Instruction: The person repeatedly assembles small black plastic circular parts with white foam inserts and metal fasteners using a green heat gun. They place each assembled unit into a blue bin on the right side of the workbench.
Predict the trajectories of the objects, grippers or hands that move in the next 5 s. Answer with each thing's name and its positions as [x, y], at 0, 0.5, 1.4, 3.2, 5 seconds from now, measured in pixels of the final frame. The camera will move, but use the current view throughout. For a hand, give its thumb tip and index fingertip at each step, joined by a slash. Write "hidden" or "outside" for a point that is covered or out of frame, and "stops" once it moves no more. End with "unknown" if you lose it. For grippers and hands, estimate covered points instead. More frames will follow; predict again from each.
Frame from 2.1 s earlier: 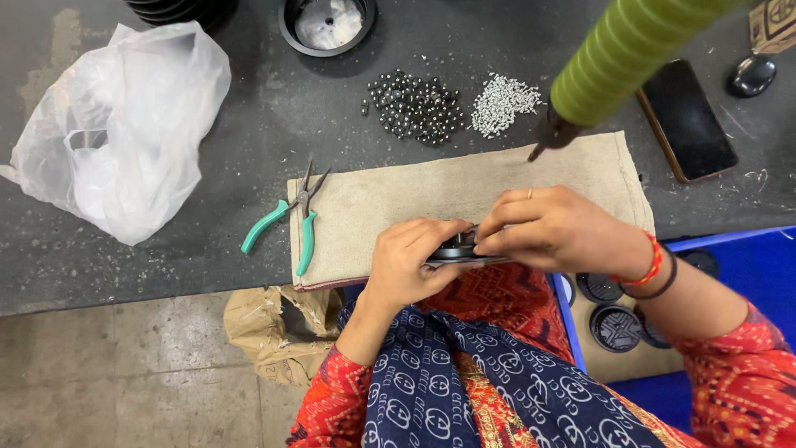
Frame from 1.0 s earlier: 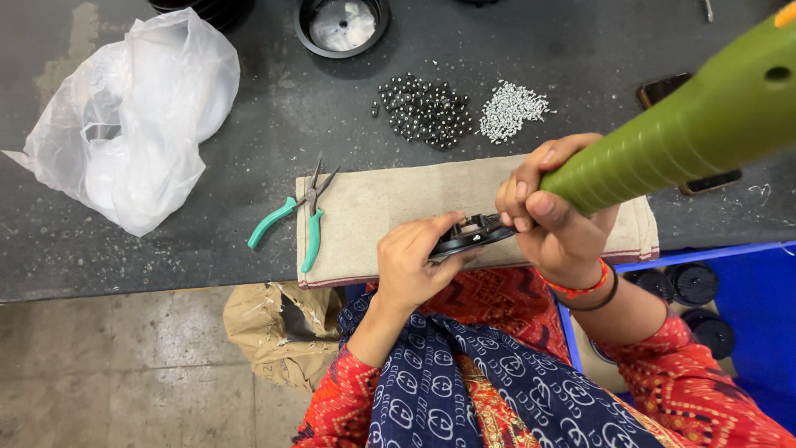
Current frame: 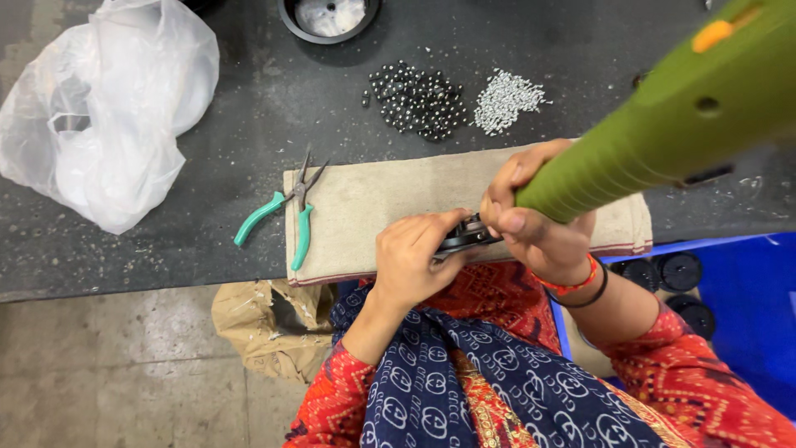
green hanging electric screwdriver: [653, 134] [626, 94] outside stops
round black plastic cover with white insert: [468, 236] [468, 231] outside hidden hidden
left hand: [466, 249]/[464, 213] [474, 245]/[458, 207] [504, 298]/[506, 270] unknown
right hand: [510, 219]/[526, 179] [515, 213]/[511, 155] outside [773, 38]/[784, 29] [569, 154]/[575, 150]

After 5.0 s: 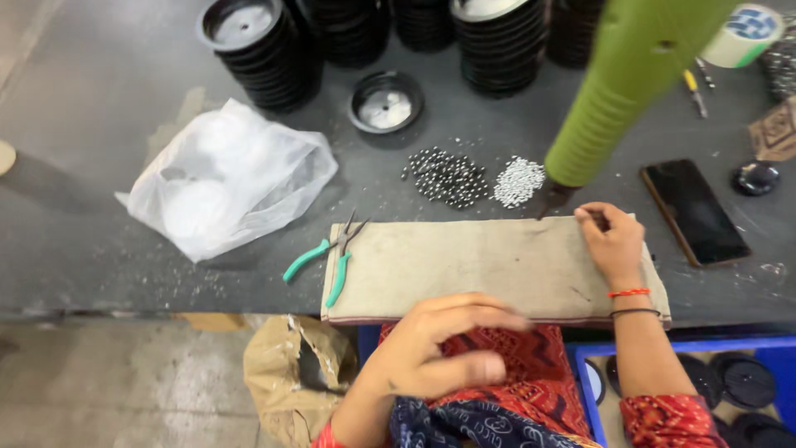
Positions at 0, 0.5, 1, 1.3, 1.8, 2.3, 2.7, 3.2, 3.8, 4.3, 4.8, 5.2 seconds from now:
green hanging electric screwdriver: [622, 81] [622, 81] [622, 81] [622, 81] [622, 81] [622, 81] [622, 81] [576, 121] [563, 146] [543, 160] [535, 149] [536, 167]
round black plastic cover: [384, 103] [384, 103] [384, 103] [384, 103] [394, 96] [400, 169] [461, 266] [473, 261] [469, 250] stops
right hand: [579, 212]/[585, 210] [576, 213]/[577, 214] [574, 217]/[575, 217] [575, 212]/[577, 211] [580, 211]/[587, 210] [577, 211]/[588, 217] [602, 106]/[588, 102] [522, 146]/[541, 123] [486, 188]/[503, 174] [474, 199]/[489, 188] [467, 188]/[481, 182] [466, 200]/[482, 187]

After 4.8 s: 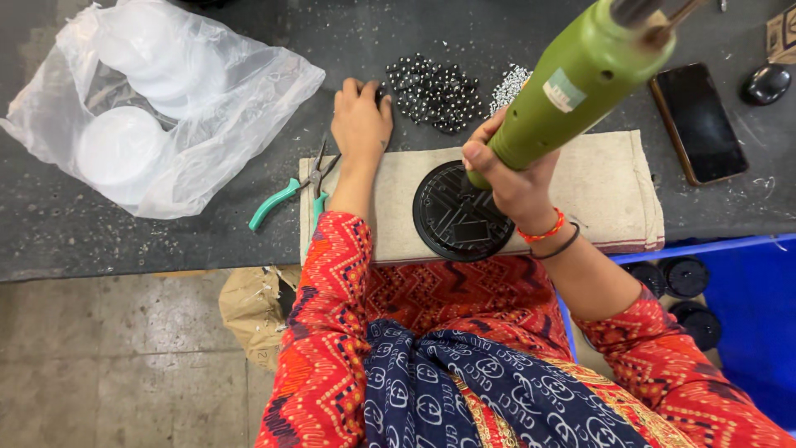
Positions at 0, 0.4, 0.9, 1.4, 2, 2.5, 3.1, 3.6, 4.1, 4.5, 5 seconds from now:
green hanging electric screwdriver: [566, 93] [563, 116] [595, 75] [625, 82] [612, 87] [586, 98] [569, 102] [570, 101] [565, 106] [577, 111] [594, 78]
round black plastic cover: [464, 210] [464, 210] [464, 210] [464, 210] [464, 210] [464, 210] [464, 210] [464, 210] [462, 209] [463, 211] [476, 228]
left hand: [388, 99]/[376, 86] [387, 96]/[383, 89] [454, 184]/[450, 175] [470, 191]/[470, 184] [458, 198]/[464, 192] [456, 197]/[460, 189] [457, 200]/[459, 192] [442, 195]/[445, 183] [435, 191]/[436, 176] [436, 192]/[436, 175] [471, 271]/[456, 215]
right hand: [471, 145]/[487, 135] [467, 158]/[488, 140] [504, 124]/[527, 107] [524, 122]/[548, 110] [514, 124]/[532, 119] [491, 131]/[511, 120] [476, 142]/[501, 129] [484, 134]/[504, 124] [480, 139]/[499, 126] [488, 147]/[512, 126] [514, 126]/[535, 98]

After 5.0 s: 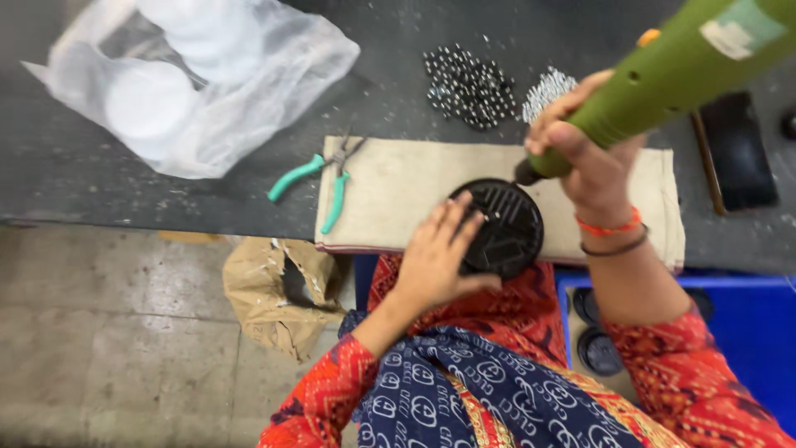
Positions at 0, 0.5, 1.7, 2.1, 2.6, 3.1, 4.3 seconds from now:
green hanging electric screwdriver: [659, 77] [734, 57] [670, 44] stops
round black plastic cover: [494, 228] [489, 192] [479, 202] stops
white round insert disc: hidden hidden hidden hidden [291, 135] [487, 248] [487, 256]
left hand: [485, 270]/[476, 212] [459, 175]/[454, 164] [136, 9]/[123, 22] [141, 7]/[136, 18] [290, 189]/[267, 191] [460, 273]/[474, 251] [477, 277]/[488, 257]
right hand: [552, 125]/[577, 98] [693, 128]/[649, 96] [570, 174]/[562, 175] [569, 183]/[562, 185] [554, 202]/[556, 201] [508, 258]/[509, 246] [515, 260]/[514, 233]

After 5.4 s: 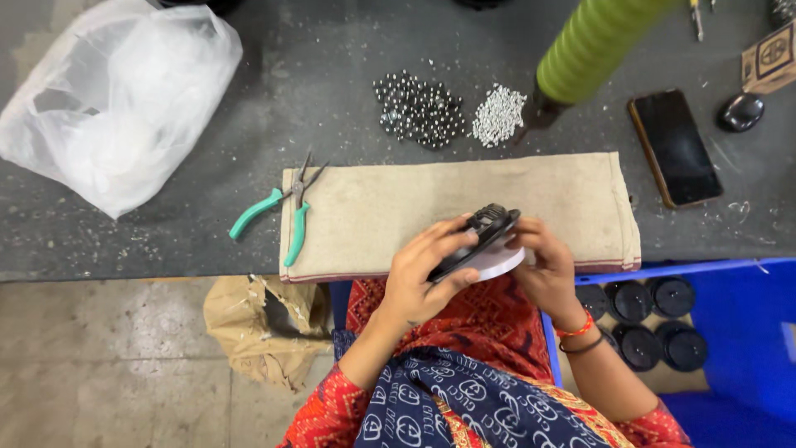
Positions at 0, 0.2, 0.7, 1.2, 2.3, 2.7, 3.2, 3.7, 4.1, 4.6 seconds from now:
round black plastic cover: [473, 241] [475, 240] [474, 237] [470, 235] [481, 262] [487, 253] [491, 251] [491, 252] [477, 256] [478, 254]
white round insert disc: [493, 260] [490, 255] [484, 246] [479, 244] hidden hidden hidden hidden hidden hidden
left hand: [479, 273]/[470, 231] [475, 278]/[466, 225] [473, 275]/[461, 220] [466, 265]/[458, 217] [478, 283]/[479, 236] [487, 277]/[479, 225] [486, 274]/[486, 229] [487, 275]/[485, 229] [488, 272]/[478, 228] [484, 272]/[476, 226]
right hand: [511, 259]/[509, 243] [510, 255]/[515, 225] [487, 251]/[513, 226] [498, 241]/[512, 227] [491, 266]/[491, 235] [538, 174]/[532, 171] [522, 131]/[527, 127] [533, 217]/[532, 206] [507, 256]/[496, 246] [509, 260]/[490, 255]

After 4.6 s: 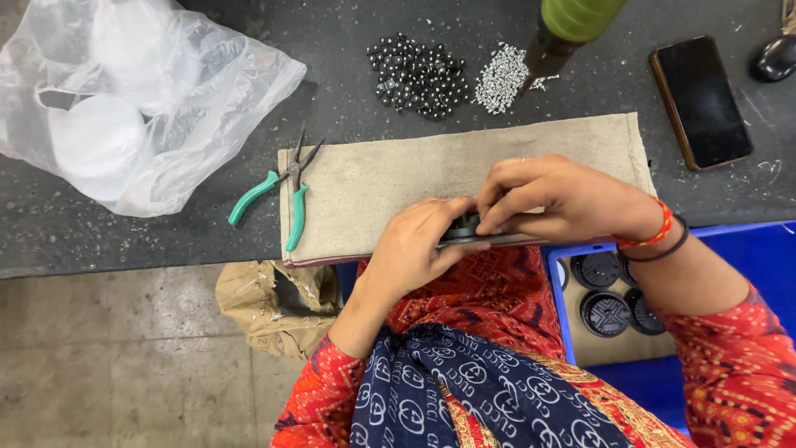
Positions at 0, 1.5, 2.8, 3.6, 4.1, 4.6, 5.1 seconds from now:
green hanging electric screwdriver: [577, 17] [678, 111] [671, 82] [575, 2] stops
round black plastic cover: [473, 230] [481, 221] [475, 213] [473, 226] [473, 237] [474, 225] [476, 225]
left hand: [479, 249]/[468, 201] [463, 241]/[467, 196] [466, 231]/[458, 189] [456, 248]/[449, 205] [461, 256]/[462, 213] [473, 250]/[459, 207] [475, 247]/[459, 209]
right hand: [504, 236]/[483, 232] [578, 160]/[594, 118] [550, 178]/[567, 104] [495, 235]/[490, 196] [483, 242]/[481, 212] [519, 104]/[522, 96] [543, 94]/[549, 92]

